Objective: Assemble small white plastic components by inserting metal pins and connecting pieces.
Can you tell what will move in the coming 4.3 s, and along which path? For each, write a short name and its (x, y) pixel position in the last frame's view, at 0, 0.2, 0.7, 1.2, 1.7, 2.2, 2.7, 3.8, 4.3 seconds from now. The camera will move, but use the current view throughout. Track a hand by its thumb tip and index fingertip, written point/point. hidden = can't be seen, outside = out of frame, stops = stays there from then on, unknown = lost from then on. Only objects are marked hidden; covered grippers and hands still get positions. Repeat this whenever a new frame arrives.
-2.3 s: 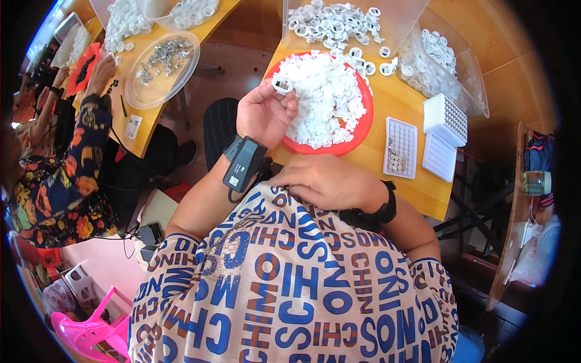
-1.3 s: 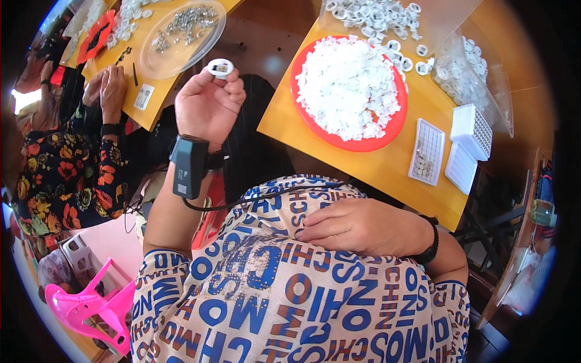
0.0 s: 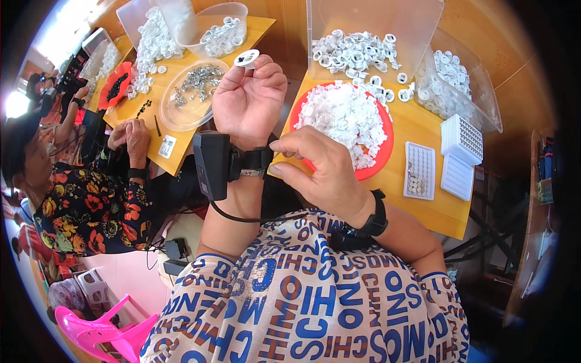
round white plastic housing with batteries: (246, 58) (251, 58) (248, 60) (256, 63) (237, 58) (247, 59) (239, 61) (254, 60) (262, 63)
left hand: (236, 65)/(242, 62) (239, 65)/(245, 62) (239, 66)/(244, 63) (245, 69)/(252, 67) (230, 66)/(238, 61) (236, 68)/(243, 68) (229, 69)/(237, 66) (244, 66)/(253, 65) (252, 71)/(261, 70)
right hand: (275, 172)/(280, 148) (271, 181)/(282, 145) (280, 172)/(287, 163) (290, 169)/(298, 165) (296, 166)/(304, 161) (281, 167)/(283, 156) (301, 158)/(295, 156) (321, 141)/(321, 131) (297, 151)/(300, 156)

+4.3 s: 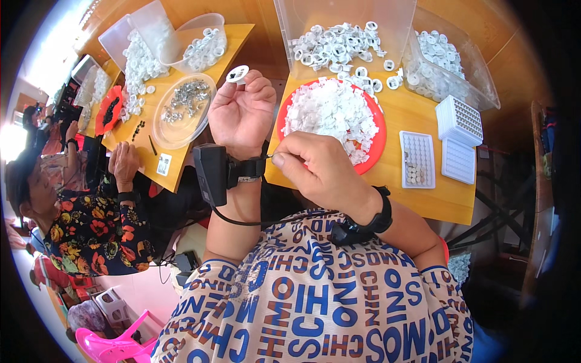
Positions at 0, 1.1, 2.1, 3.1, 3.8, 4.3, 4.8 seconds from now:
round white plastic housing with batteries: (237, 74) (232, 70) (232, 71) (237, 72) (246, 73) (246, 75) (256, 77)
left hand: (228, 83)/(236, 81) (225, 79)/(232, 78) (225, 79)/(232, 76) (229, 78)/(235, 75) (238, 79)/(246, 79) (237, 82)/(245, 81) (245, 84)/(256, 77)
right hand: (280, 158)/(285, 162) (279, 159)/(279, 152) (273, 176)/(272, 160) (280, 159)/(272, 160) (277, 161)/(277, 156) (276, 165)/(276, 163) (272, 167)/(279, 165)

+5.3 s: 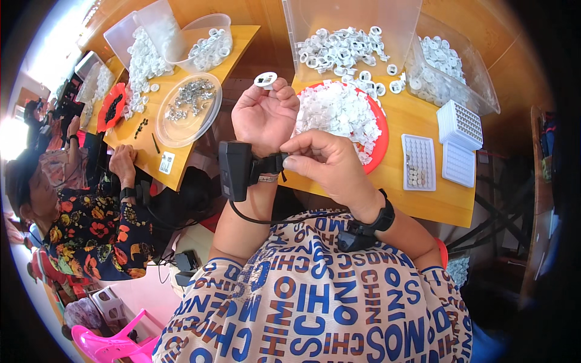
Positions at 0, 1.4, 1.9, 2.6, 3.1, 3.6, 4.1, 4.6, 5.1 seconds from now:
round white plastic housing with batteries: (265, 80) (260, 75) (252, 76) (248, 77) (249, 77) (261, 83) (288, 100) (292, 102) (269, 88)
left hand: (256, 85)/(264, 87) (250, 80)/(260, 74) (244, 81)/(252, 79) (240, 82)/(251, 77) (242, 82)/(252, 76) (253, 88)/(263, 82) (280, 103)/(287, 108) (286, 105)/(295, 109) (259, 94)/(267, 95)
right hand: (287, 162)/(285, 153) (283, 157)/(291, 152) (287, 164)/(282, 150) (278, 176)/(279, 154) (284, 163)/(279, 152) (290, 162)/(287, 158) (294, 174)/(303, 166) (299, 171)/(298, 168) (297, 172)/(294, 169)

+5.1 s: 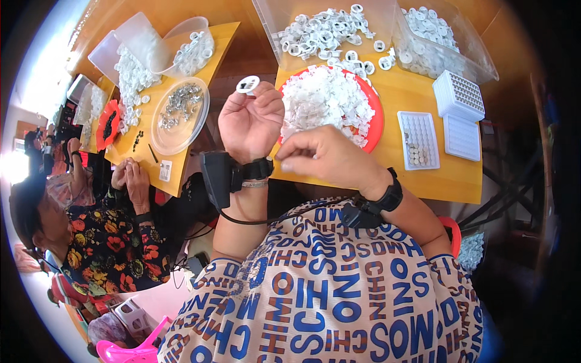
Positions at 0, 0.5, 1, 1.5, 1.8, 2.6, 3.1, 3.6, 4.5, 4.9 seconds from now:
round white plastic housing with batteries: (248, 84) (242, 83) (255, 87) (259, 89) (264, 87) (234, 94) (221, 98) (230, 87) (336, 102) (330, 112)
left hand: (239, 92)/(247, 91) (234, 92)/(243, 89) (246, 93)/(256, 93) (250, 94)/(260, 93) (255, 92)/(266, 92) (226, 101)/(237, 93) (208, 104)/(220, 96) (221, 92)/(232, 89) (321, 97)/(333, 97) (313, 108)/(326, 105)
right hand: (287, 165)/(283, 162) (277, 171)/(281, 167) (288, 140)/(291, 134) (286, 165)/(288, 161) (290, 158)/(289, 156) (344, 255)/(327, 251) (352, 264)/(333, 263) (365, 193)/(352, 187) (336, 115)/(338, 92) (331, 123)/(331, 101)

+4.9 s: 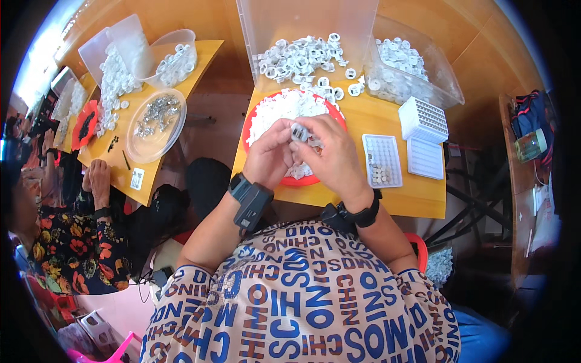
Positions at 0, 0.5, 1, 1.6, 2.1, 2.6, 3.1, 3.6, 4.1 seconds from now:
round white plastic housing with batteries: (300, 132) (282, 147) (272, 138) (246, 155) (252, 166) (252, 169) stops
left hand: (284, 128)/(296, 126) (267, 140)/(278, 139) (255, 134)/(268, 130) (232, 153)/(244, 150) (238, 161)/(251, 158) (239, 166)/(250, 163) (239, 165)/(252, 164) (237, 165)/(249, 165) (234, 164)/(246, 164)
right hand: (299, 143)/(301, 123) (291, 159)/(292, 135) unknown

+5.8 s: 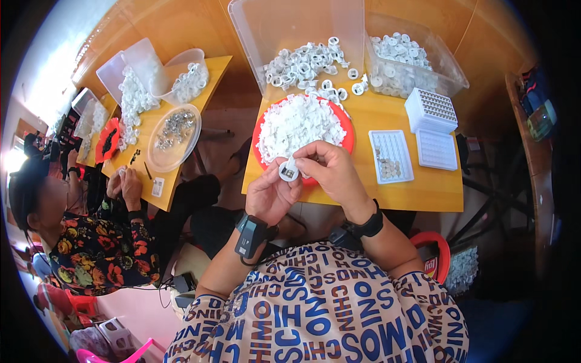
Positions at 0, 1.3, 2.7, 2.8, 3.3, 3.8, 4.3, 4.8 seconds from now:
round white plastic housing with batteries: (288, 172) (282, 171) (287, 156) (287, 156) (285, 160) (290, 158) hidden hidden
small white plastic cover: (291, 161) (283, 172) (288, 156) (288, 155) (286, 159) (291, 158) hidden hidden
left hand: (274, 167)/(286, 163) (269, 168)/(280, 164) (281, 158)/(289, 151) (281, 158)/(289, 150) (281, 161)/(288, 151) (290, 165)/(293, 150) (253, 158)/(258, 153) (294, 146)/(303, 128)
right hand: (298, 162)/(295, 158) (291, 169)/(291, 165) (293, 159)/(294, 155) (293, 159)/(293, 154) (291, 162)/(292, 161) (299, 157)/(298, 156) (401, 63)/(402, 59) (331, 132)/(329, 125)

